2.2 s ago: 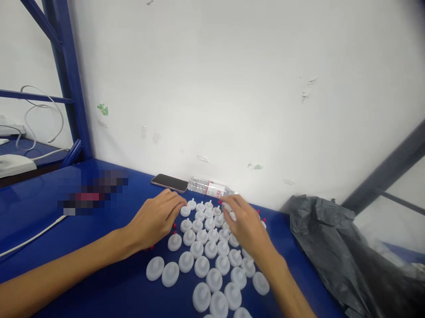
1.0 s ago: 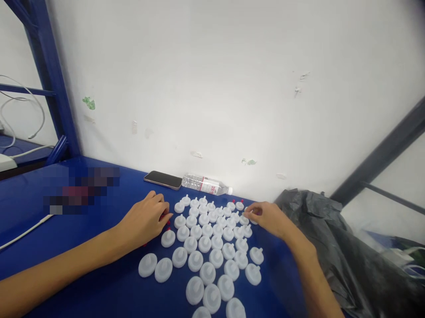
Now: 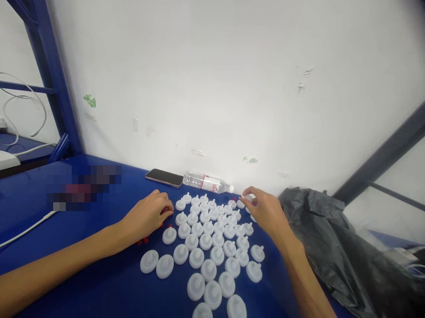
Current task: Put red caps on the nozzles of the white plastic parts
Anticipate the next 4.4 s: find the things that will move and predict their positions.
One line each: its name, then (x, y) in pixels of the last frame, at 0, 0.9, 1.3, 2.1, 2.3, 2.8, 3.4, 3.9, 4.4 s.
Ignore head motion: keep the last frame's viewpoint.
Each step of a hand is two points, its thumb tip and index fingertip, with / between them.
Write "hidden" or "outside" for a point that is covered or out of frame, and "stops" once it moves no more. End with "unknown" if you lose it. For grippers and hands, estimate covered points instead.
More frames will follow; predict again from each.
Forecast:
white plastic nozzle part: (249, 200) (200, 215) (195, 213) (192, 222) (188, 219) (245, 197) (251, 210) hidden hidden
white plastic nozzle part: hidden hidden hidden hidden hidden hidden hidden (242, 212) (235, 198)
small red cap: hidden hidden (184, 210) (185, 217) (201, 210) (238, 194) (246, 206) hidden hidden
left hand: (171, 213)/(171, 216) (190, 215)/(192, 216) (189, 212)/(191, 210) (180, 217)/(180, 228) (180, 218)/(179, 230) (174, 209)/(170, 212) (169, 218)/(169, 218) (173, 217)/(177, 212) (176, 210)/(177, 207)
right hand: (244, 198)/(244, 197) (197, 221)/(196, 208) (194, 221)/(192, 206) (188, 226)/(185, 218) (190, 226)/(183, 221) (239, 195)/(237, 193) (246, 205)/(248, 207) (238, 210)/(239, 211) (233, 200)/(232, 196)

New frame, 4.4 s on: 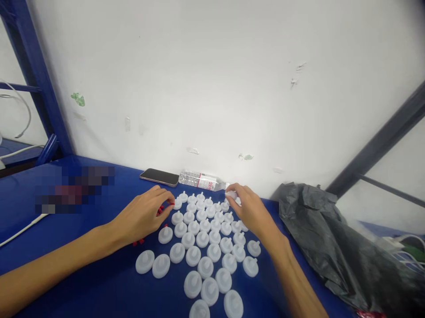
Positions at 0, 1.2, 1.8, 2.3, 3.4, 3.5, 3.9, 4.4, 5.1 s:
white plastic nozzle part: (231, 195) (191, 214) (189, 214) (238, 193) hidden hidden hidden (233, 214) (233, 214)
white plastic nozzle part: hidden hidden hidden hidden (226, 206) (229, 202) (209, 206) (194, 215) (188, 215)
small red cap: (172, 204) (181, 214) (181, 212) (231, 190) hidden hidden hidden hidden hidden
small red cap: hidden hidden hidden hidden (170, 204) (171, 203) hidden hidden (179, 212)
left hand: (172, 209)/(173, 207) (179, 215)/(182, 217) (179, 214)/(181, 217) (168, 208)/(165, 207) (169, 207)/(172, 203) (170, 206)/(174, 203) (175, 210)/(185, 205) (174, 214)/(189, 211) (177, 212)/(181, 215)
right hand: (229, 197)/(228, 193) (185, 224)/(185, 219) (192, 218)/(185, 217) (234, 191)/(233, 189) (227, 203)/(224, 206) (227, 202)/(225, 200) (211, 209)/(204, 204) (195, 220)/(186, 212) (191, 220)/(184, 211)

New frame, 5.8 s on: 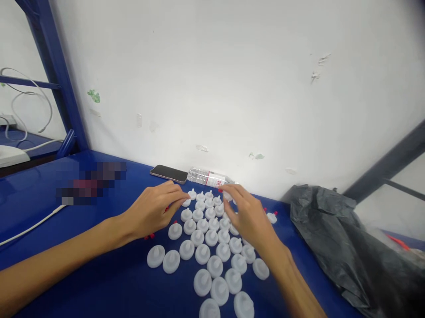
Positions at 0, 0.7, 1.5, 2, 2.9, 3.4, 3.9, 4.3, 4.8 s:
white plastic nozzle part: (227, 195) (240, 203) hidden hidden (235, 206) stops
white plastic nozzle part: hidden hidden (226, 199) (206, 210) (197, 213) (194, 215) (196, 214) (231, 192) hidden
small red cap: (220, 189) (237, 203) hidden hidden hidden hidden hidden hidden hidden
small red cap: hidden hidden hidden (193, 205) (191, 211) (188, 212) (211, 197) (227, 187) hidden
left hand: (186, 202)/(191, 201) (175, 211)/(171, 213) (188, 204)/(190, 202) (192, 208)/(197, 203) (185, 211)/(188, 219) (186, 209)/(184, 222) (189, 210)/(188, 219) (181, 202)/(179, 205) (161, 195)/(164, 194)
right hand: (227, 200)/(218, 188) (237, 201)/(236, 201) (225, 201)/(220, 194) (209, 216)/(199, 206) (206, 217)/(194, 224) (206, 220)/(193, 226) (201, 222)/(190, 218) (232, 199)/(224, 192) (230, 203)/(225, 197)

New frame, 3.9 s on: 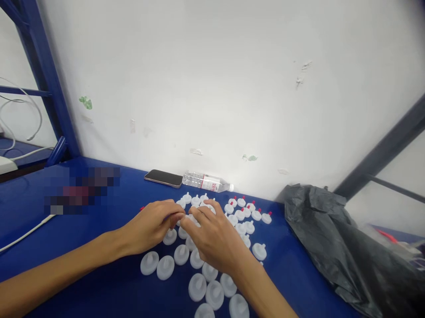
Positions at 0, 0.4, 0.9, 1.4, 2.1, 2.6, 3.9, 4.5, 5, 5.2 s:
white plastic nozzle part: (190, 219) (225, 195) hidden hidden hidden hidden hidden hidden hidden hidden
white plastic nozzle part: hidden hidden hidden hidden (213, 202) (214, 201) (195, 217) (194, 214) (188, 216) (188, 218)
small red cap: (205, 201) (220, 190) hidden hidden hidden hidden hidden hidden hidden hidden
left hand: (182, 215)/(182, 224) (175, 207)/(173, 210) (155, 201)/(159, 200) (160, 204)/(156, 205) (160, 203)/(159, 204) (163, 202)/(159, 204) (186, 209)/(187, 210) (185, 211)/(187, 212) (180, 212)/(179, 224) (180, 213)/(174, 230)
right hand: (194, 227)/(184, 224) (225, 202)/(218, 195) (224, 206)/(220, 200) (221, 209)/(214, 202) (216, 208)/(210, 202) (216, 206)/(210, 201) (195, 223)/(189, 222) (195, 220)/(189, 214) (197, 224)/(188, 227) (198, 224)/(188, 230)

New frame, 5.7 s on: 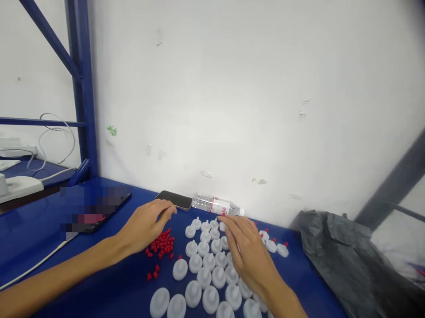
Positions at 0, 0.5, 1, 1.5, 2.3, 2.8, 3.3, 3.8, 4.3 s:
white plastic nozzle part: hidden hidden hidden (213, 222) (219, 237) (201, 250) (195, 252) (193, 247) (191, 253)
small red cap: hidden hidden hidden hidden hidden hidden hidden (184, 245) (182, 254)
left hand: (172, 212)/(175, 217) (167, 225)/(171, 225) (168, 229)/(173, 233) (169, 229)/(171, 235) (172, 222)/(171, 224) (182, 239)/(186, 239) (182, 253)/(191, 250) (183, 247)/(186, 249) (178, 250)/(178, 263)
right hand: (229, 233)/(217, 220) (225, 239)/(218, 224) (225, 237)/(216, 223) (217, 225)/(208, 222) (220, 237)/(213, 234) (202, 252)/(193, 243) (196, 257)/(191, 250) (201, 254)/(194, 262) (199, 260)/(190, 269)

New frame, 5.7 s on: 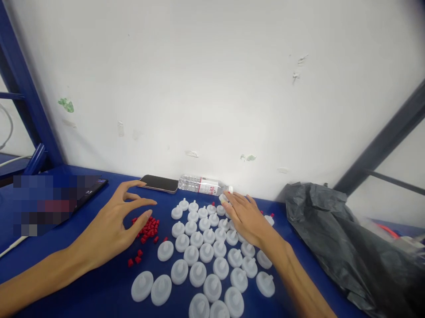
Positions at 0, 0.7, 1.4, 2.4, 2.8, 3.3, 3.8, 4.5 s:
white plastic nozzle part: hidden hidden hidden (191, 225) (179, 232) (177, 230) (177, 230) (173, 241)
small red cap: hidden hidden hidden (162, 217) (164, 221) (166, 227) (166, 228) (161, 241)
left hand: (151, 214)/(155, 206) (149, 213)/(155, 210) (152, 219)/(152, 218) (160, 220)/(163, 216) (164, 234)/(174, 228) (163, 230)/(171, 226) (161, 228)/(170, 227) (159, 233)/(163, 246)
right hand: (226, 205)/(223, 192) (223, 210)/(223, 195) (219, 208)/(215, 193) (197, 224)/(185, 219) (186, 237)/(171, 228) (183, 237)/(169, 223) (180, 238)/(169, 215) (182, 247)/(159, 235)

